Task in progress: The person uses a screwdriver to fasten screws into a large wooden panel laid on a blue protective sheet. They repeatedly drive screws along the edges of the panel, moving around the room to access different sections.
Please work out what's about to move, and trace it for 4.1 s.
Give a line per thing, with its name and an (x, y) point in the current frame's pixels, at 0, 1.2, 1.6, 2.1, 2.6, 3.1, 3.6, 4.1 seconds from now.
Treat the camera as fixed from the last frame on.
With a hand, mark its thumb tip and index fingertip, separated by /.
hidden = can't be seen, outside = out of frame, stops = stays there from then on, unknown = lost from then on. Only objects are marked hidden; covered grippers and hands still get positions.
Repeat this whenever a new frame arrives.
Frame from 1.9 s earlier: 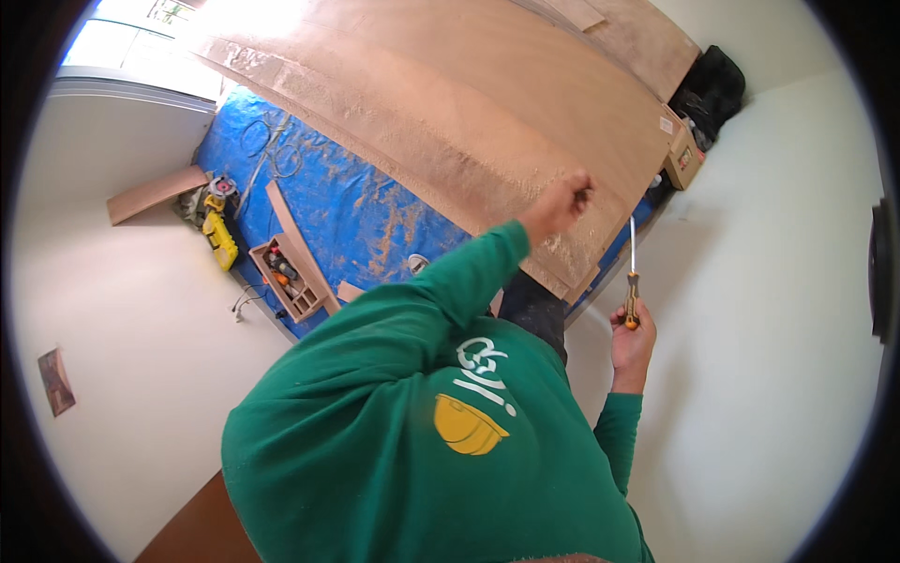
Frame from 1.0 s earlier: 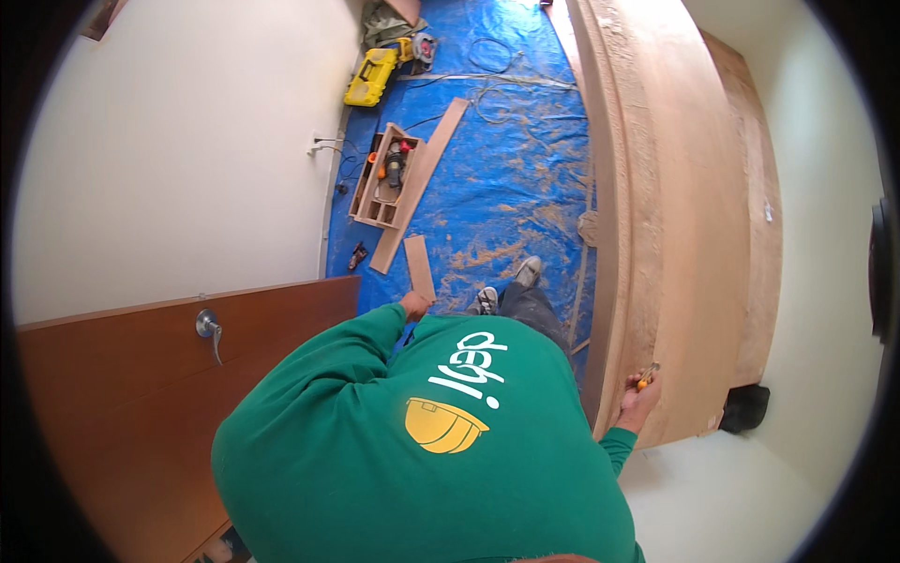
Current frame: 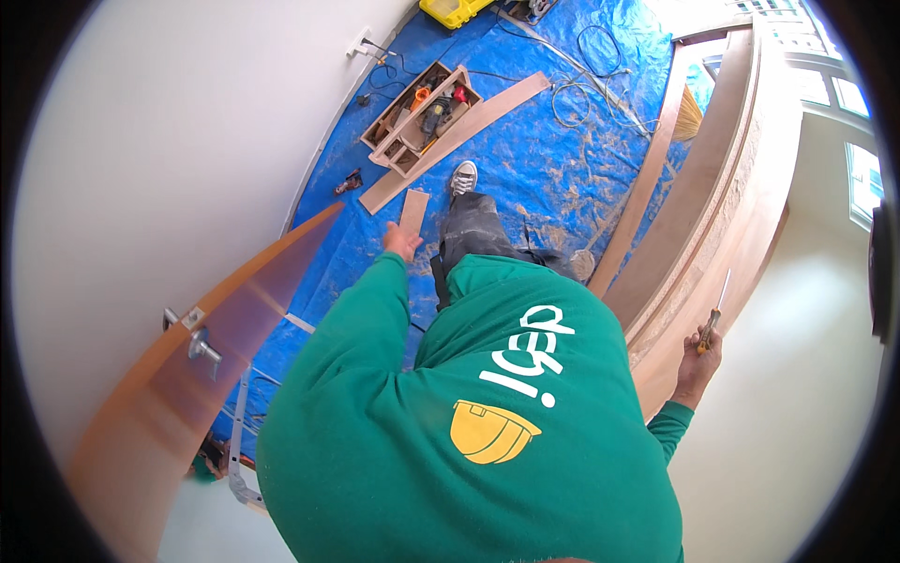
screwdriver with gray and yellow handle: (714, 314) (750, 218) (766, 148) (786, 81) (780, 50) (788, 57) (783, 45) hidden
left hand: (388, 220)/(398, 230) (572, 64)/(561, 65) (574, 45)/(571, 54) outside (754, 33)/(753, 30) (755, 35)/(758, 39) (755, 37)/(756, 39) (774, 33)/(772, 42)
right hand: (714, 329)/(710, 324) (751, 224)/(745, 222) (769, 154)/(764, 158) (789, 84)/(786, 91) (784, 54)/(781, 58) (793, 61)/(789, 66) (789, 49)/(784, 53) (780, 37)/(783, 49)

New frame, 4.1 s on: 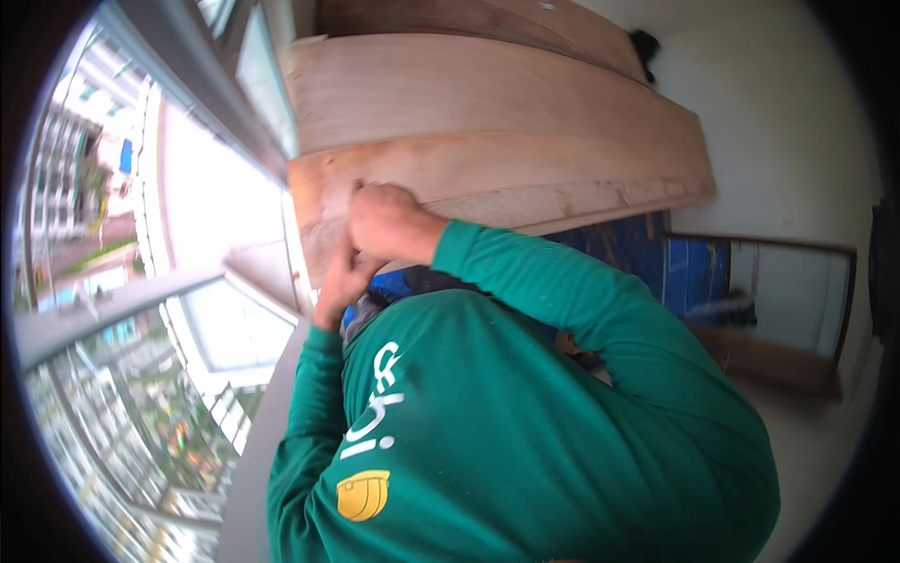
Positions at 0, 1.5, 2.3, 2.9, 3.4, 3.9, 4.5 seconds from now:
left hand: (387, 253)/(367, 224) (389, 254)/(386, 227) (374, 245)/(374, 215) (377, 231)/(376, 202) (406, 243)/(397, 214) (428, 227)/(416, 200) (383, 265)/(382, 249)
right hand: (363, 233)/(365, 204) (339, 258)/(349, 191) (328, 274)/(330, 199) (335, 256)/(344, 179) (331, 249)/(345, 176) (360, 224)/(380, 161) (330, 276)/(321, 208)

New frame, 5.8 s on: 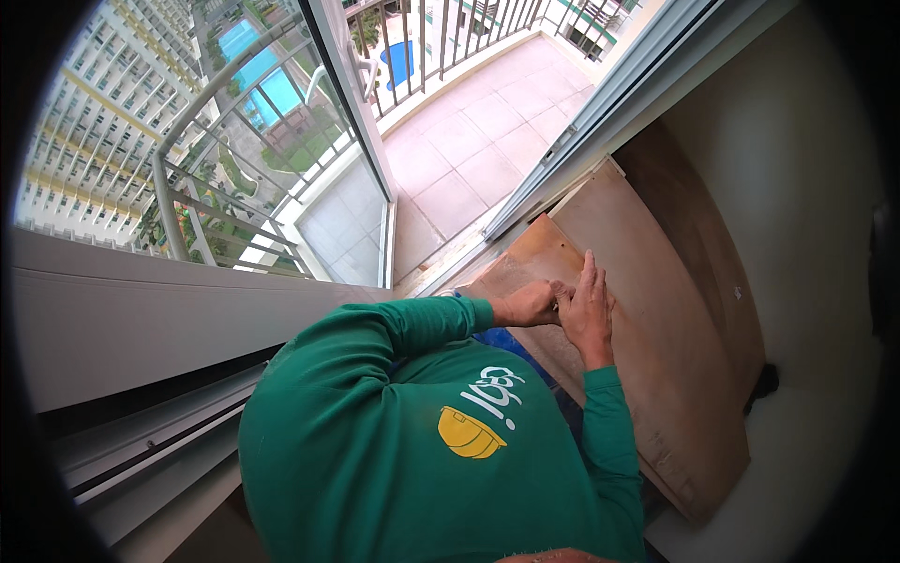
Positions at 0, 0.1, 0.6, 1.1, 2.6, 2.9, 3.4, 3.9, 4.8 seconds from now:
left hand: (566, 323)/(572, 303) (567, 320)/(577, 301) (567, 325)/(583, 308) (567, 338)/(586, 325) (537, 318)/(542, 317) stops
right hand: (553, 282)/(592, 253) (555, 283)/(594, 254) (554, 288)/(590, 256) (557, 288)/(590, 260) (570, 327)/(586, 323) (567, 325)/(572, 330) (580, 320)/(597, 323) (567, 326)/(575, 312) (582, 317)/(599, 320)

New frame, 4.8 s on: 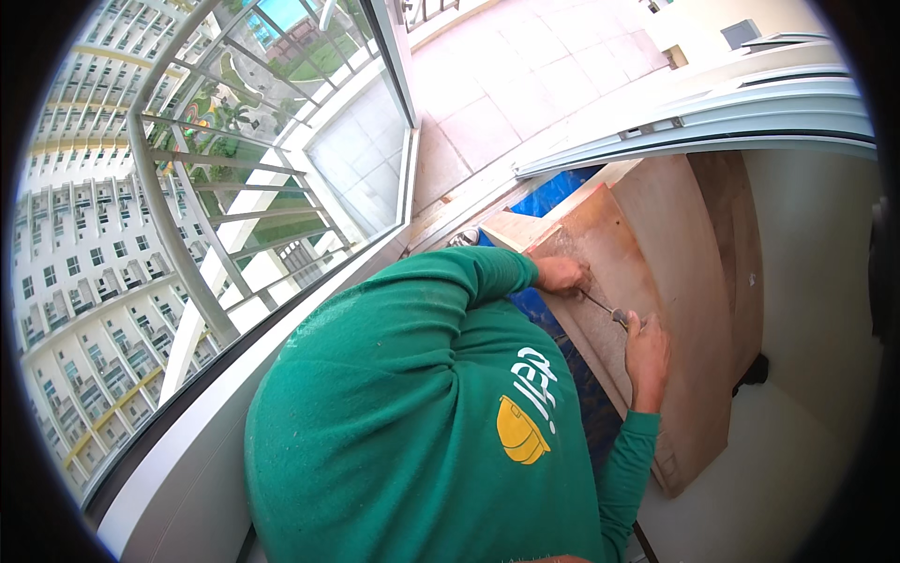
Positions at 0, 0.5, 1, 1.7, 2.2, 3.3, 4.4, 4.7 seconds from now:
left hand: (577, 300)/(578, 295) (578, 302)/(578, 294) (577, 301)/(577, 293) (579, 300)/(578, 292) (576, 298)/(580, 294) (567, 279)/(572, 278) stops
right hand: (630, 318)/(644, 321) (633, 315)/(649, 321) (623, 326)/(641, 313) (626, 328)/(638, 330) (627, 321)/(645, 331) (604, 308)/(621, 301) (607, 301)/(621, 291) (602, 303)/(613, 295)

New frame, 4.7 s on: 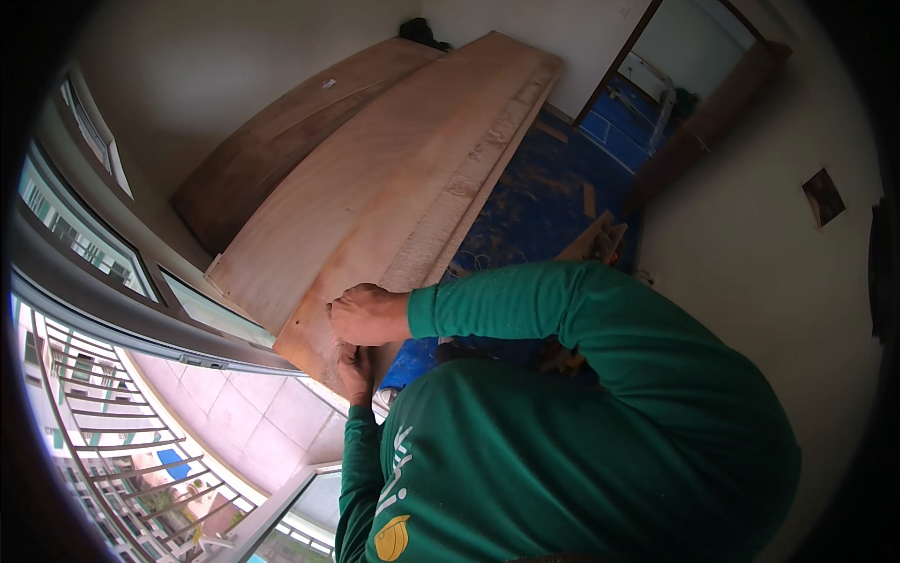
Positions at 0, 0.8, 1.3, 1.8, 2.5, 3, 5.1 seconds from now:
screwdriver with gray and yellow handle: hidden hidden hidden (352, 341) hidden hidden (362, 360)
left hand: (364, 343)/(363, 344) (367, 341)/(364, 342) (365, 343)/(362, 345) (371, 340)/(363, 341) (377, 338)/(371, 334) (378, 338)/(370, 335) (411, 397)/(384, 410)
right hand: (357, 337)/(348, 326) (347, 338)/(333, 328) (348, 339)/(339, 324) (362, 338)/(345, 321) (363, 326)/(349, 322) (365, 326)/(354, 322) (395, 384)/(338, 378)

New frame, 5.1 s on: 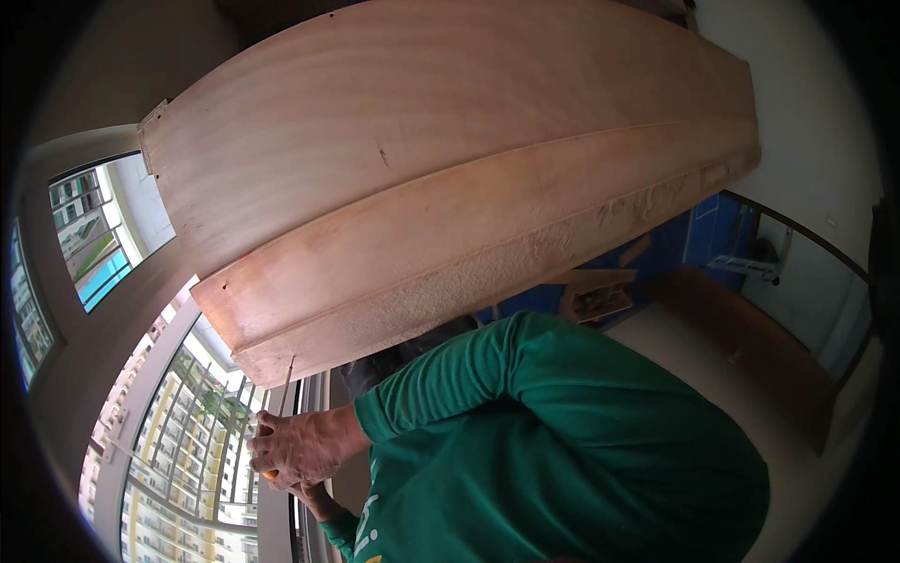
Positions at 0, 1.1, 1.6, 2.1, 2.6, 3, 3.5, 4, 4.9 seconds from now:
screwdriver with gray and yellow handle: (278, 419) (283, 402) (257, 421) hidden hidden hidden hidden hidden (302, 432)
left hand: (312, 442)/(283, 436) (301, 427)/(271, 419) (287, 407)/(254, 395) (272, 394)/(247, 370) (288, 365)/(272, 349) (280, 359)/(270, 335) (266, 319)/(263, 301) (274, 313)/(266, 296) (290, 329)/(294, 321)
right hand: (300, 497)/(249, 438) (264, 457)/(247, 442) (269, 463)/(239, 419) (265, 444)/(247, 426) (277, 438)/(277, 427) (278, 437)/(263, 426) (252, 425)/(245, 415) (236, 436)/(224, 424) (298, 433)/(300, 424)

